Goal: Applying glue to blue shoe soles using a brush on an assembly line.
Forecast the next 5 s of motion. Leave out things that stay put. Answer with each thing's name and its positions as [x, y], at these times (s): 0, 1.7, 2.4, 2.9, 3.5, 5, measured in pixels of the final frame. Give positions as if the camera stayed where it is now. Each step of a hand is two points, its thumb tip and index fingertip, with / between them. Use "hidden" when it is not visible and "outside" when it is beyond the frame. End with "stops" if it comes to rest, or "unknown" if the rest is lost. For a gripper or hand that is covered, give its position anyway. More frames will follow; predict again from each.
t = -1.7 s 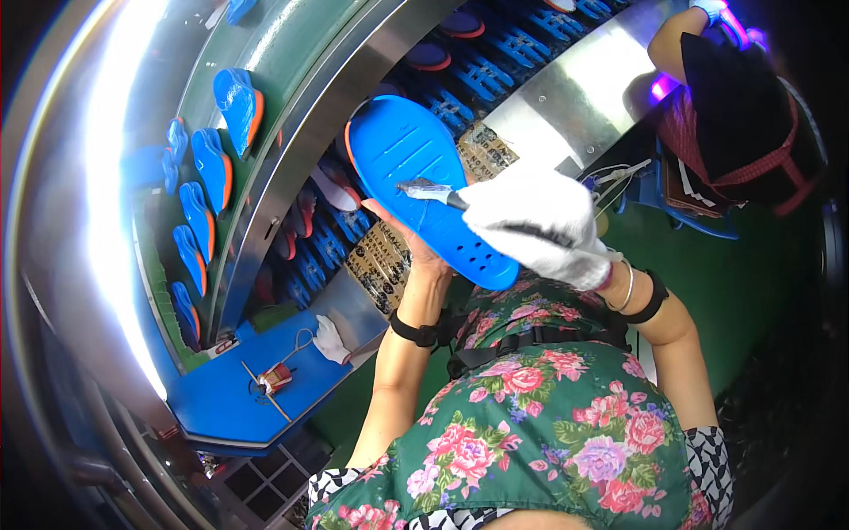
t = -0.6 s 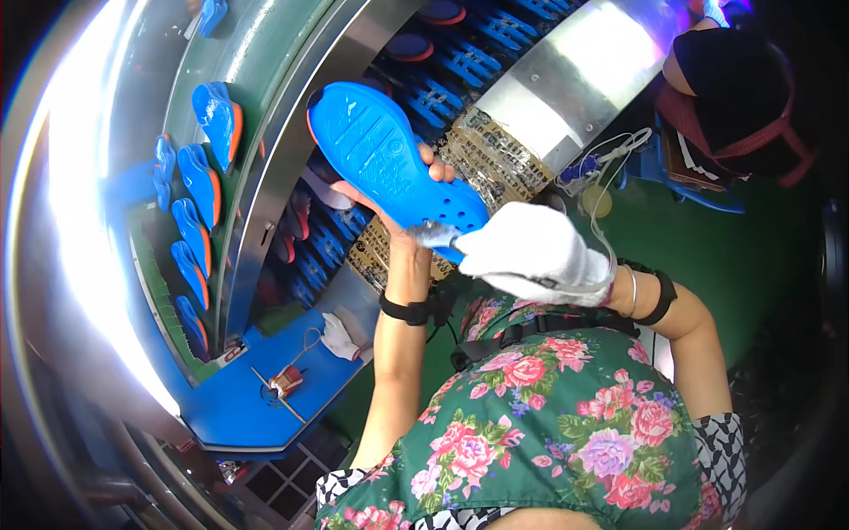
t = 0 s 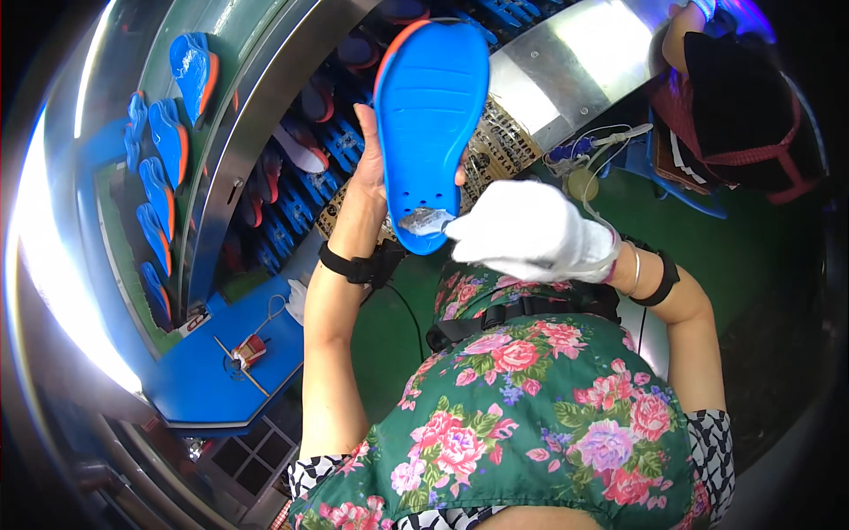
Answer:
glue brush: [448, 225] [464, 43] [477, 88] [447, 133] [475, 170] [487, 108]
blue shoe sole with orange edge: [427, 132] [462, 128] [431, 107] [401, 58] [408, 64] [452, 80]
left hand: [337, 111]/[460, 108] [429, 142]/[481, 114] [405, 117]/[473, 79] [369, 86]/[450, 41] [360, 83]/[454, 47] [399, 88]/[468, 82]
right hand: [478, 255]/[463, 252] [504, 131]/[477, 89] [514, 138]/[512, 115] [482, 173]/[469, 157] [506, 208]/[493, 192] [519, 123]/[510, 103]

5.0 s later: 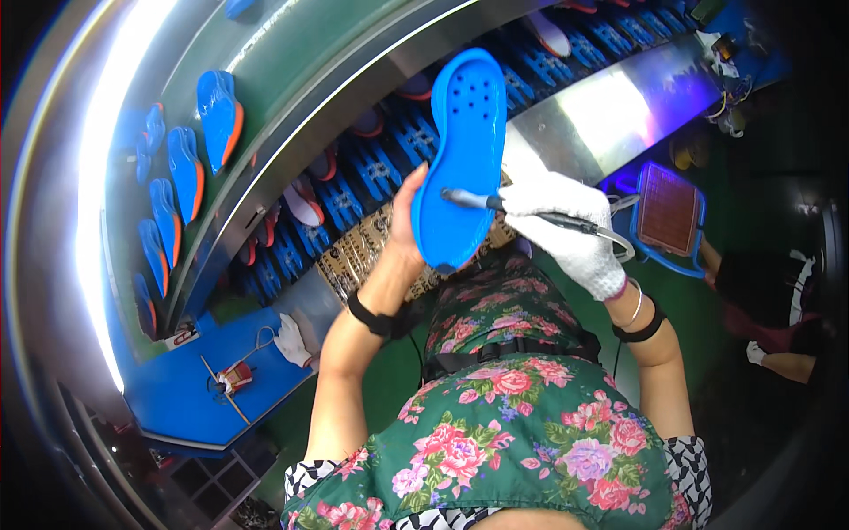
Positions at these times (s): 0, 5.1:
blue shoe sole with orange edge: [463, 159] [242, 67]
left hand: [415, 162]/[477, 161] outside

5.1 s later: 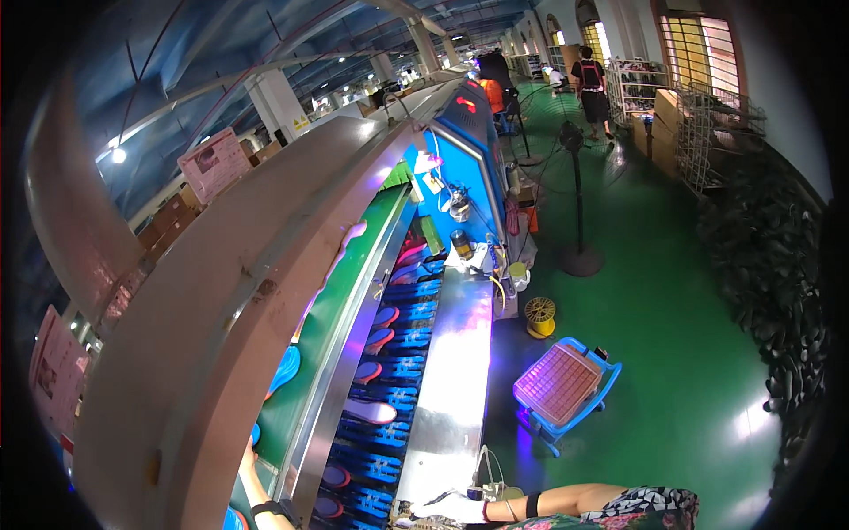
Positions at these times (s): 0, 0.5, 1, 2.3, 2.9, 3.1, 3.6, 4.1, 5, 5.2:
glue brush: hidden hidden [390, 509] outside outside outside outside outside outside outside
blue shoe sole with orange edge: [255, 435] [270, 509] outside outside outside outside outside outside outside outside
left hand: [251, 443]/[235, 436] outside outside outside outside outside outside outside outside outside

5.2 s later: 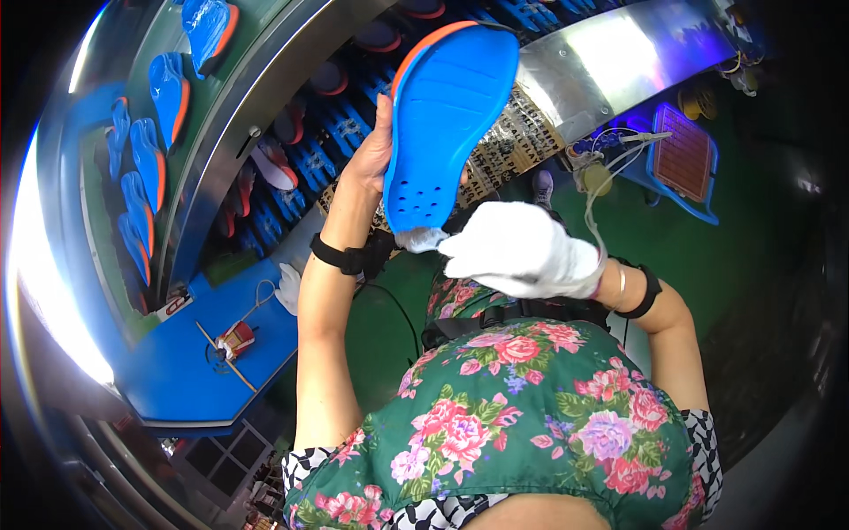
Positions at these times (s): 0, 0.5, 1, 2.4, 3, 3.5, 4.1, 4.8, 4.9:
glue brush: [442, 242] [482, 154] [478, 165] [457, 99] [459, 126] [465, 160] [482, 149] [492, 171] [487, 177]
blue shoe sole with orange edge: [440, 126] [441, 130] [453, 149] [423, 123] [385, 86] [394, 70] [424, 66] [483, 72] [477, 68]
left hand: [360, 96]/[461, 104] [393, 111]/[450, 103] [391, 147]/[448, 129] [399, 138]/[452, 105] [348, 107]/[441, 53] [349, 87]/[448, 44] [372, 85]/[463, 50] [411, 80]/[500, 66] [414, 79]/[501, 66]
right hand: [475, 265]/[455, 259] [508, 176]/[504, 158] [505, 185]/[500, 171] [494, 133]/[487, 107] [494, 155]/[490, 136] [498, 192]/[487, 180] [514, 179]/[509, 167] [527, 226]/[509, 213] [524, 223]/[506, 210]

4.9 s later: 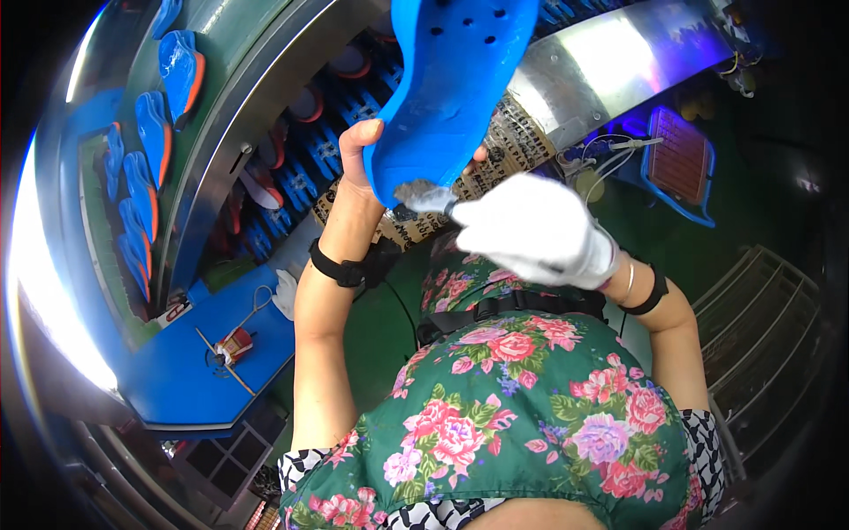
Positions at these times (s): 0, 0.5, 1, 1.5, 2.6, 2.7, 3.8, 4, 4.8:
glue brush: [451, 207] [434, 238] [480, 105] [496, 180] [511, 146] [517, 145] [501, 170] [500, 172] [488, 175]
blue shoe sole with orange edge: [448, 90] [417, 88] [440, 106] [384, 101] [217, 50] [217, 50] [217, 50] [217, 50] [214, 67]
left hand: [373, 117]/[471, 87] [344, 106]/[450, 66] [373, 118]/[462, 102] [309, 149]/[407, 86] outside outside outside outside [205, 61]/[165, 83]
right hand: [490, 250]/[467, 241] [470, 263]/[458, 249] [512, 125]/[501, 105] [530, 198]/[531, 185] [536, 154]/[529, 141] [540, 152]/[534, 139] [521, 173]/[515, 159] [520, 174]/[515, 160] [507, 180]/[503, 165]

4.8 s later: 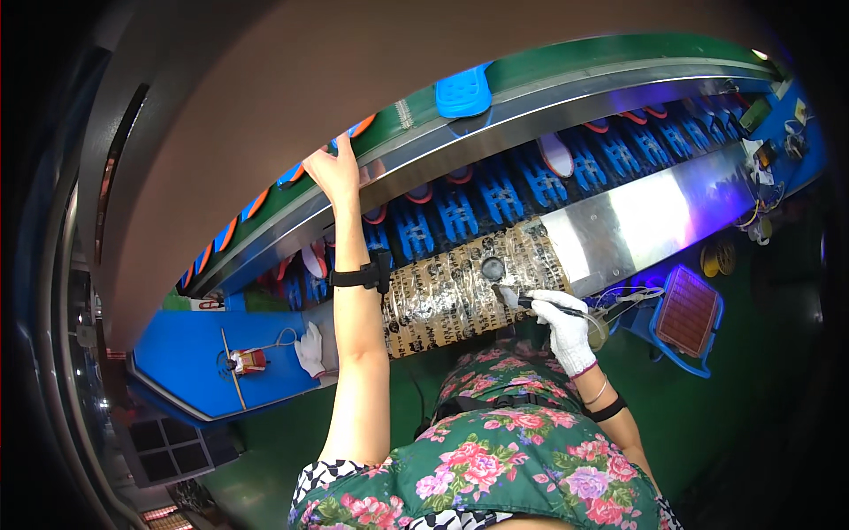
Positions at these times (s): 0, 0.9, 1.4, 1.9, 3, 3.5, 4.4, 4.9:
glue brush: [523, 301] [548, 287] [537, 266] [499, 250] [462, 255] [464, 281] [480, 300] [500, 289]
blue shoe sole with orange edge: [350, 132] hidden hidden hidden [344, 108] stops
blue shoe sole with orange edge: [463, 91] [444, 170] [493, 264] [480, 264] [470, 265] [454, 246] [457, 226] [469, 220]
left hand: [351, 126]/[311, 120] [420, 130]/[411, 114] [491, 272]/[509, 262] [422, 248]/[485, 227] [410, 258]/[476, 240] [385, 250]/[460, 224] [385, 234]/[471, 212] [389, 219]/[475, 194]
right hand: [536, 307]/[536, 296] [564, 293]/[561, 280] [559, 275]/[557, 257] [520, 268]/[518, 255] [482, 309]/[464, 288] [490, 308]/[480, 294] [496, 331]/[494, 319] [509, 324]/[509, 313]

